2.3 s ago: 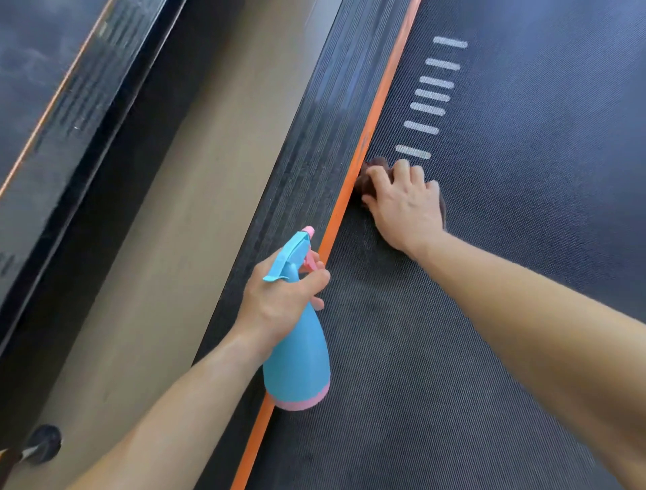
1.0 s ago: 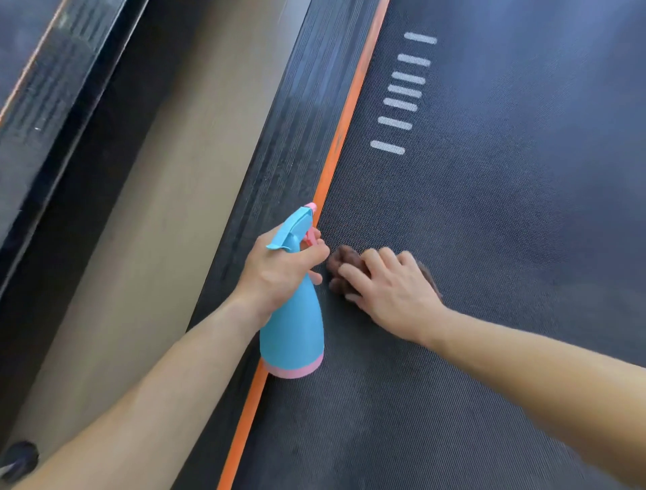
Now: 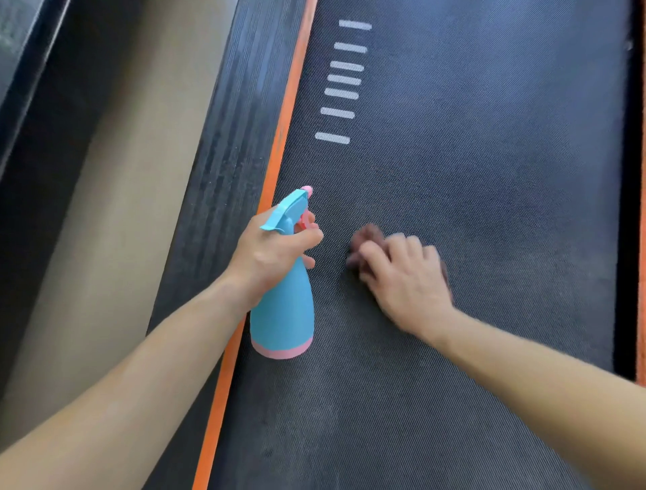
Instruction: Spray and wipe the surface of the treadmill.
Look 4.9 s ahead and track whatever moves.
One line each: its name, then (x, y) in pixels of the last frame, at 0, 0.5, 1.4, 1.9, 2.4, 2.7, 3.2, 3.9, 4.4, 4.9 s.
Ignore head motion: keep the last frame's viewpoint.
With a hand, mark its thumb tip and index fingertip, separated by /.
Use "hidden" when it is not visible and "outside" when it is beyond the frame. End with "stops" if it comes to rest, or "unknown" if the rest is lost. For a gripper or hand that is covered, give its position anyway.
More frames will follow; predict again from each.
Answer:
blue spray bottle: (284, 289) (253, 300) (241, 297) (295, 304) (390, 327) (415, 343) (462, 330) (445, 328) (457, 275) (435, 289)
brown cleaning cloth: (381, 253) (338, 236) (317, 159) (383, 226) (545, 301) (539, 326) (540, 348) (569, 325) (578, 198) (561, 227)
left hand: (321, 230)/(316, 190) (283, 234)/(277, 193) (272, 227)/(260, 185) (338, 243)/(332, 202) (444, 289)/(462, 261) (486, 321)/(479, 298) (540, 314)/(521, 303) (512, 314)/(499, 302) (538, 258)/(529, 237) (501, 265)/(505, 252)
right hand: (363, 270)/(373, 250) (322, 255)/(332, 234) (302, 174)/(312, 151) (368, 246)/(377, 225) (521, 312)/(548, 297) (515, 335)/(542, 320) (517, 356)/(541, 342) (543, 330)/(570, 320) (560, 199)/(583, 186) (538, 229)/(559, 215)

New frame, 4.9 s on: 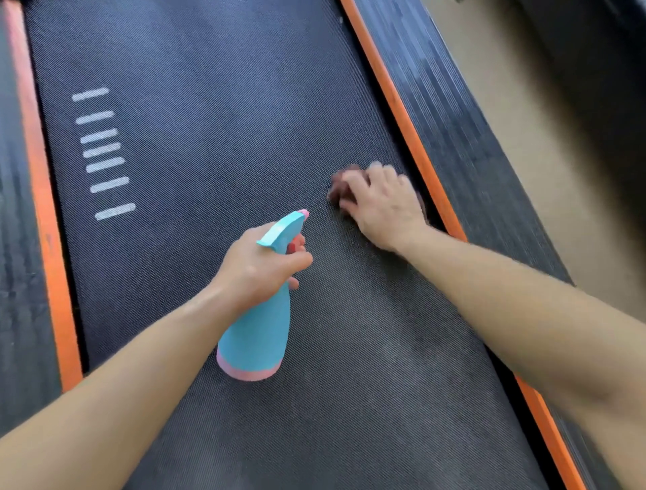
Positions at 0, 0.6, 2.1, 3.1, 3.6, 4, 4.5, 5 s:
blue spray bottle: (262, 310) (268, 313) (216, 405) (174, 471) (141, 476) (143, 420) (146, 413) (143, 393)
brown cleaning cloth: (360, 189) (373, 187) (351, 342) (313, 371) (285, 333) (284, 215) (269, 218) (246, 324)
left hand: (308, 255)/(308, 241) (317, 256)/(319, 235) (264, 342)/(265, 316) (232, 399)/(212, 400) (196, 397)/(191, 373) (189, 343)/(189, 310) (191, 337)/(191, 305) (183, 321)/(177, 291)
right hand: (344, 200)/(355, 180) (358, 197)/(369, 178) (337, 360)/(344, 333) (299, 393)/(298, 363) (275, 357)/(277, 326) (267, 222)/(281, 200) (255, 232)/(263, 207) (234, 348)/(234, 322)

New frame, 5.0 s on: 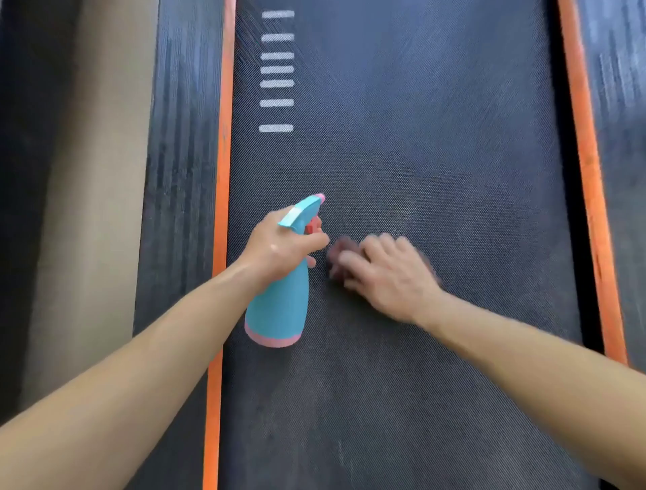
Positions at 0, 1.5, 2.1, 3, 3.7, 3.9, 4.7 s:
blue spray bottle: (283, 284) (395, 271) (415, 298) (427, 300) (425, 310) (433, 319) (435, 306)
brown cleaning cloth: (361, 262) (441, 277) (478, 286) (552, 230) (567, 274) (567, 313) (539, 217)
left hand: (328, 237)/(328, 211) (453, 222)/(462, 185) (486, 262)/(501, 229) (496, 268)/(514, 240) (505, 282)/(494, 255) (511, 291)/(506, 264) (507, 275)/(512, 251)
right hand: (346, 277)/(350, 256) (422, 286)/(427, 263) (457, 298)/(469, 275) (535, 232)/(555, 229) (548, 275)/(572, 278) (542, 319)/(570, 318) (543, 217)/(549, 207)

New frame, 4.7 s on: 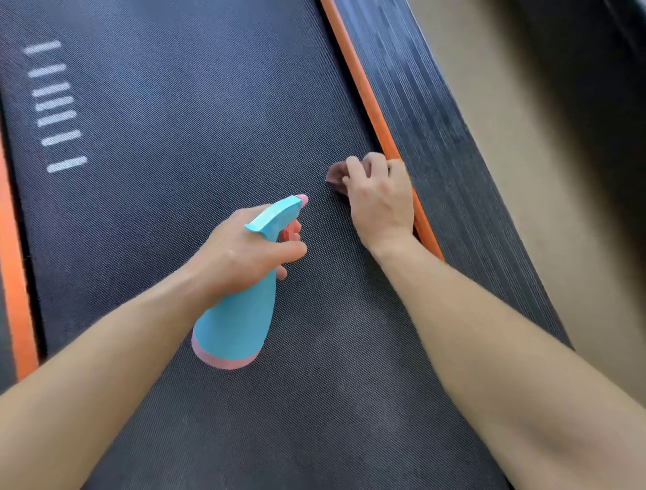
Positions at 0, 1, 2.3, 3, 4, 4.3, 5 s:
blue spray bottle: (243, 297) (234, 311) (227, 314) (245, 313) (269, 294) (259, 305) (243, 353)
brown cleaning cloth: (353, 179) (398, 255) (385, 207) (385, 222) (361, 158) (396, 240) (378, 321)
left hand: (304, 242)/(307, 218) (300, 251)/(295, 229) (289, 258)/(289, 236) (312, 264)/(310, 241) (330, 245)/(324, 226) (317, 258)/(311, 244) (309, 305)/(296, 295)
right hand: (353, 178)/(359, 167) (392, 274)/(400, 233) (387, 207)/(397, 206) (384, 227)/(398, 223) (359, 168)/(375, 150) (394, 253)/(411, 241) (376, 337)/(382, 306)

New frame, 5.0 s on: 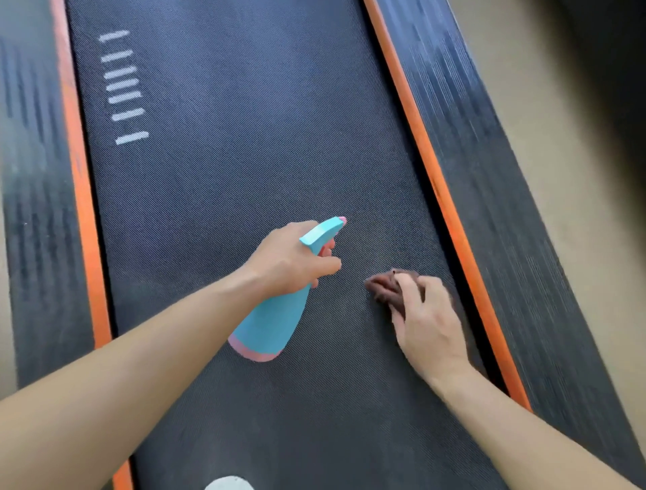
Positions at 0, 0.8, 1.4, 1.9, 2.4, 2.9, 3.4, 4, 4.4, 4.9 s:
blue spray bottle: (280, 301) (173, 392) outside outside outside outside (78, 477) (82, 471) (75, 454) (118, 461)
brown cleaning cloth: (399, 290) (347, 311) (242, 327) (240, 329) (233, 327) (154, 262) (155, 250) (156, 268) (176, 322) (250, 377)
left hand: (339, 264)/(327, 256) (233, 335)/(226, 328) (141, 432)/(150, 400) (130, 412)/(127, 405) (124, 431)/(112, 445) (83, 414)/(89, 393) (89, 388)/(91, 375) (92, 384)/(95, 381) (87, 372)/(86, 357) (144, 377)/(143, 368)
right hand: (396, 305)/(404, 275) (334, 328)/(334, 285) (227, 343)/(226, 304) (230, 346)/(227, 307) (224, 340)/(223, 301) (125, 280)/(132, 255) (131, 264)/(135, 244) (129, 282)/(136, 263) (158, 346)/(154, 326) (233, 399)/(225, 374)

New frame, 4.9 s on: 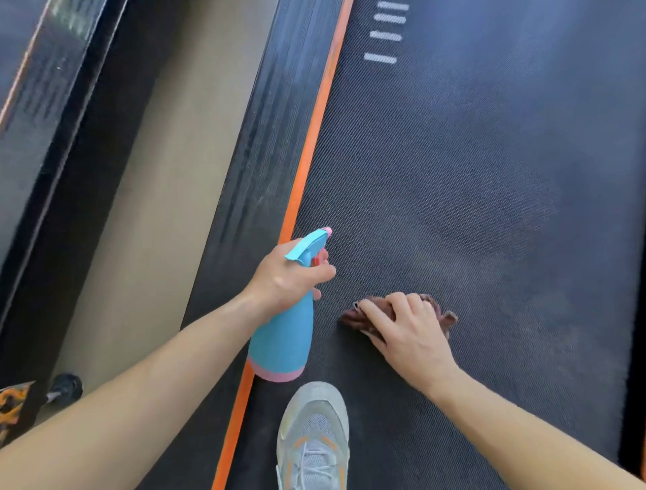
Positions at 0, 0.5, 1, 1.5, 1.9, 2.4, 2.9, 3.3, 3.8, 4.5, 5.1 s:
blue spray bottle: (288, 317) (332, 336) (306, 365) (251, 401) (237, 364) (239, 334) (247, 332) (275, 318) (342, 290) (362, 264) (348, 247)
brown cleaning cloth: (392, 315) (459, 318) (453, 319) (410, 217) (363, 281) (353, 214) (358, 203) (410, 227) (445, 273) (522, 225) (430, 259)
left hand: (333, 265)/(329, 258) (385, 300)/(369, 297) (365, 329)/(350, 323) (298, 349)/(293, 337) (275, 302)/(274, 287) (274, 274)/(276, 253) (282, 267)/(281, 256) (318, 262)/(314, 246) (382, 249)/(390, 234) (414, 224)/(420, 203) (394, 201)/(398, 183)
right hand: (369, 324)/(368, 301) (442, 320)/(459, 294) (434, 319)/(451, 295) (394, 217)/(412, 195) (337, 289)/(341, 265) (326, 216)/(335, 201) (334, 204)/(343, 190) (389, 230)/(396, 211) (419, 273)/(424, 254) (498, 220)/(512, 203) (402, 266)/(402, 247)

